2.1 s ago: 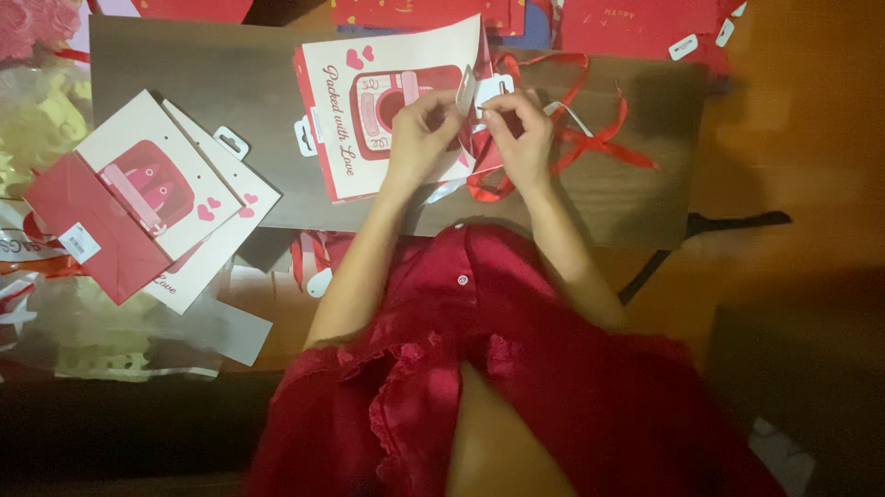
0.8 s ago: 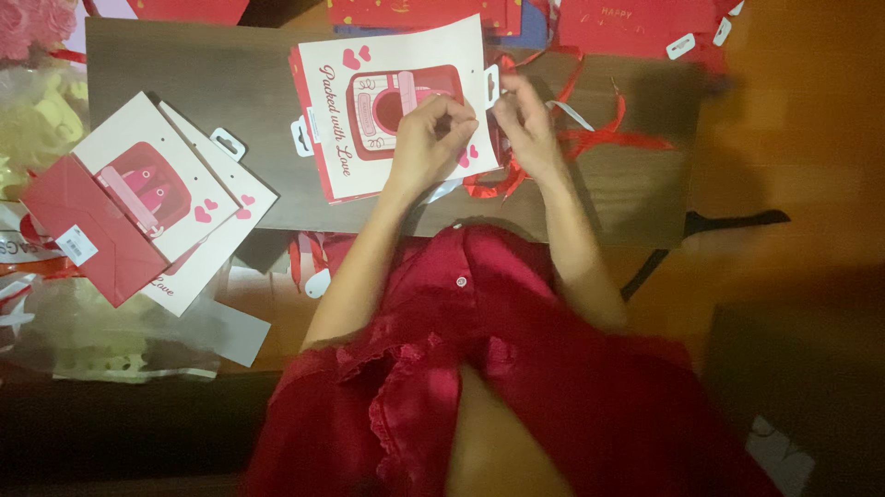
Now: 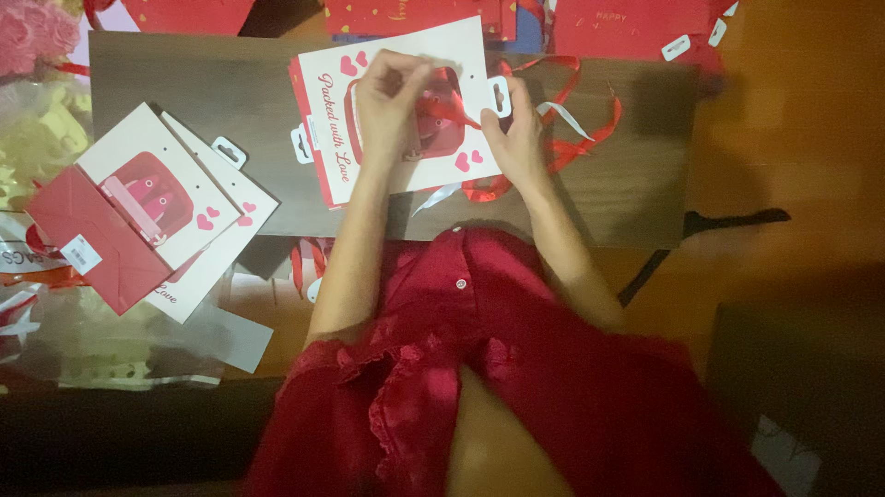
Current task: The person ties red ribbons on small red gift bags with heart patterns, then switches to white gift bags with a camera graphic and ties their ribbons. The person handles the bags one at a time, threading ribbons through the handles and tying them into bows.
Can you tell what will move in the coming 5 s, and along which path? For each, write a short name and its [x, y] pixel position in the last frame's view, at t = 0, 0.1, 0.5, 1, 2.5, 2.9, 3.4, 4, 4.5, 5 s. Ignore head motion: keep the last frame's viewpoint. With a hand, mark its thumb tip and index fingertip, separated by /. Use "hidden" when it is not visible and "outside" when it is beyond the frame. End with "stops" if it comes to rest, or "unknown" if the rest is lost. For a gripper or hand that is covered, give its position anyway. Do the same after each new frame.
white 'Packed with Love' gift bag: [400, 110] [400, 111] [398, 113] [401, 115] [404, 118] [406, 118] [409, 118] [411, 117] [459, 62] [442, 72]
red satin ribbon: [442, 108] [451, 111] [463, 121] [461, 129] [466, 127] [470, 125] [480, 120] [484, 106] [548, 66] [526, 50]
left hand: [427, 69]/[424, 69] [445, 77]/[446, 73] [455, 87]/[459, 79] [459, 93]/[459, 86] [473, 91]/[473, 80] [478, 102]/[478, 84] [474, 99]/[479, 92] [458, 89]/[461, 77] [511, 150]/[501, 111] [457, 109]/[455, 100]
right hand: [487, 112]/[497, 83] [487, 113]/[497, 84] [484, 114]/[490, 81] [486, 120]/[480, 88] [478, 96]/[493, 64] [529, 89]/[541, 63] [547, 85]/[552, 67] [506, 122]/[501, 107] [570, 89]/[566, 70] [567, 118]/[587, 69]

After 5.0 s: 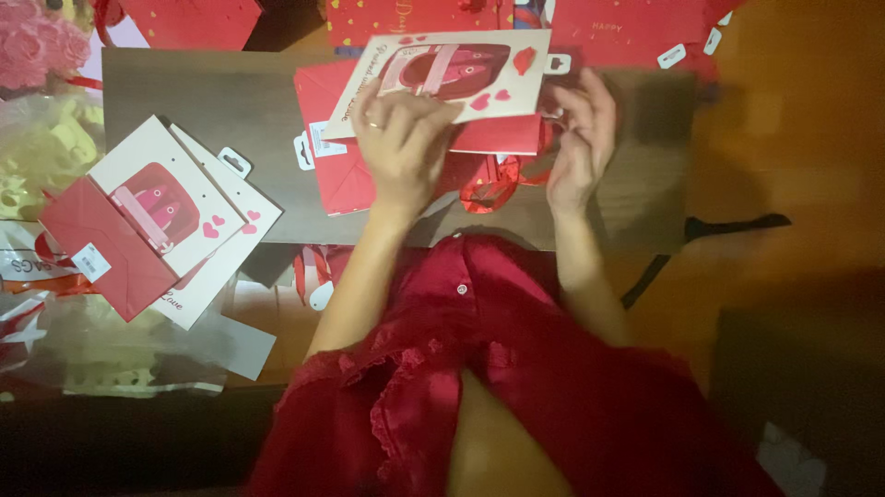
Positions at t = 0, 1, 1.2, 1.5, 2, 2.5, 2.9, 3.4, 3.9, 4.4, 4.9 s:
white 'Packed with Love' gift bag: [442, 83] [425, 135] [425, 135] [425, 135] [413, 138] [409, 136] [387, 78] [421, 32] [407, 29] hidden hidden
red gift bag with gold hearts: [380, 141] [380, 141] [380, 141] [380, 141] [380, 141] [380, 141] [380, 141] [391, 133] stops
red satin ribbon: [524, 61] hidden hidden hidden hidden [489, 134] [472, 94] hidden hidden hidden hidden
red satin ribbon: hidden [599, 134] [581, 119] [584, 130] [566, 123] [535, 106] [534, 130] [500, 149] [508, 146] [498, 158] [489, 125]
left hand: [458, 119]/[455, 109] [398, 444]/[381, 373] outside/[479, 468] [531, 268]/[538, 219] [498, 163]/[474, 106] [455, 132]/[457, 112] [436, 97]/[423, 67] [456, 99]/[460, 76] [455, 94]/[447, 54] [491, 134]/[484, 128] [468, 112]/[463, 113]
right hand: [566, 126]/[585, 78] [528, 119]/[526, 119] [583, 103]/[586, 100] [591, 110]/[609, 100] [588, 93]/[587, 87] [525, 105]/[524, 95] [469, 166]/[481, 120] [494, 92]/[483, 90] [518, 88]/[499, 95] [501, 102]/[492, 100] [477, 126]/[480, 113]

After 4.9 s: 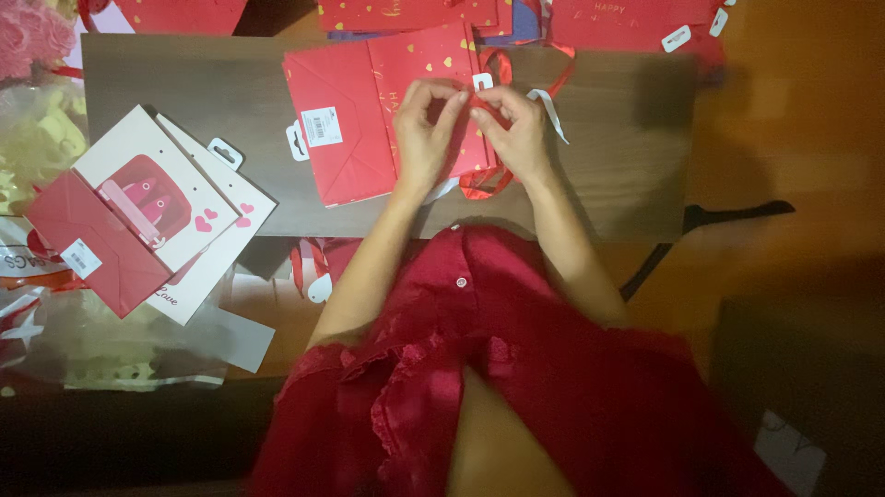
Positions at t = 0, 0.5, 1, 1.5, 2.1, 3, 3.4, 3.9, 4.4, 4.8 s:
red satin ribbon: [487, 110] [500, 126] [500, 124] [487, 113] [487, 115] [485, 122] [483, 129] [464, 135] [451, 113] [426, 109]
left hand: [466, 98]/[461, 99] [488, 130]/[459, 78] [450, 112]/[451, 97] [443, 108]/[453, 99] [444, 108]/[452, 100] [445, 110]/[451, 107] [453, 125]/[453, 121] [446, 117]/[445, 120] [441, 110]/[443, 111] [321, 61]/[326, 52]
right hand: [474, 112]/[478, 97] [500, 88]/[497, 80] [497, 94]/[496, 82] [471, 112]/[471, 99] [469, 115]/[468, 109] [467, 121]/[469, 113] [469, 128]/[468, 123] [477, 102]/[478, 89] [480, 103]/[481, 79] [483, 104]/[483, 83]

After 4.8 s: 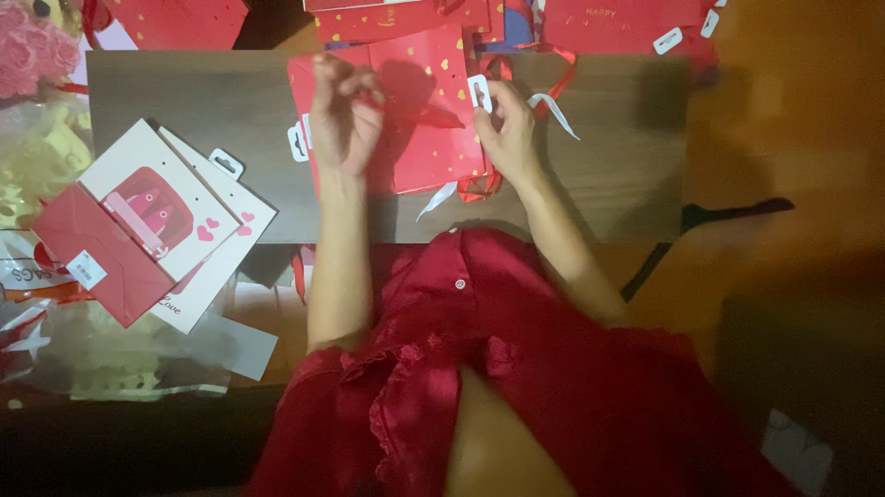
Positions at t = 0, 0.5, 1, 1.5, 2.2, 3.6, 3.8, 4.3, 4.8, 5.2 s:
red satin ribbon: [422, 116] [442, 135] [436, 140] [440, 144] [449, 143] stops
left hand: [319, 73]/[324, 64] [392, 103]/[372, 54] [419, 109]/[418, 102] [433, 116]/[435, 117] [444, 95]/[443, 88] [448, 102]/[447, 98] [445, 96]/[442, 92] [442, 91]/[440, 83] [450, 94]/[452, 85] [438, 90]/[436, 89]

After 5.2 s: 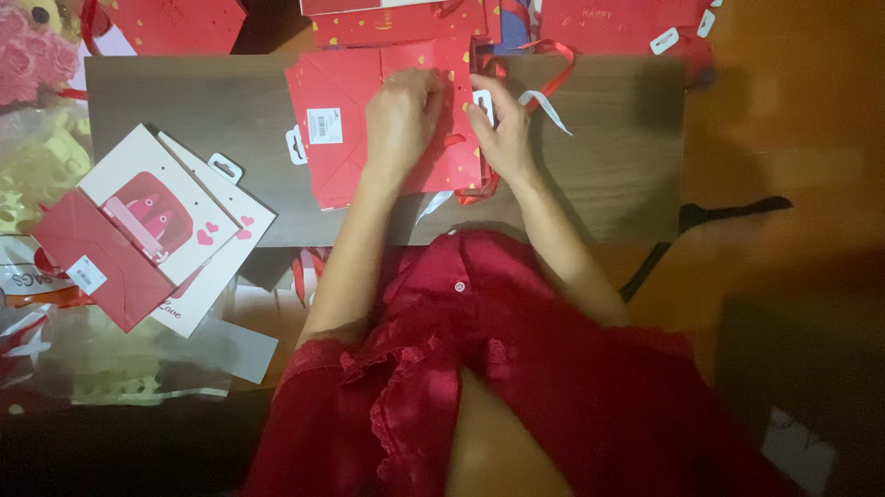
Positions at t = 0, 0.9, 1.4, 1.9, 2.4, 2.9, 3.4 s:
red gift bag with gold hearts: [390, 123] [388, 120] [392, 121] [394, 121] [404, 123] stops
red satin ribbon: [452, 141] [450, 144] [446, 144] [446, 129] [461, 119] [473, 119] [478, 114]
left hand: [436, 92]/[434, 90] [453, 98]/[450, 100] [452, 97]/[448, 94] [440, 94]/[439, 85] [451, 123]/[457, 100] [461, 119]/[465, 103] [453, 115]/[461, 104]
right hand: [471, 107]/[473, 78] [499, 112]/[472, 90] [468, 107]/[468, 92] [485, 91]/[482, 85] [518, 78]/[506, 75] [541, 78]/[531, 71] [544, 79]/[543, 62]

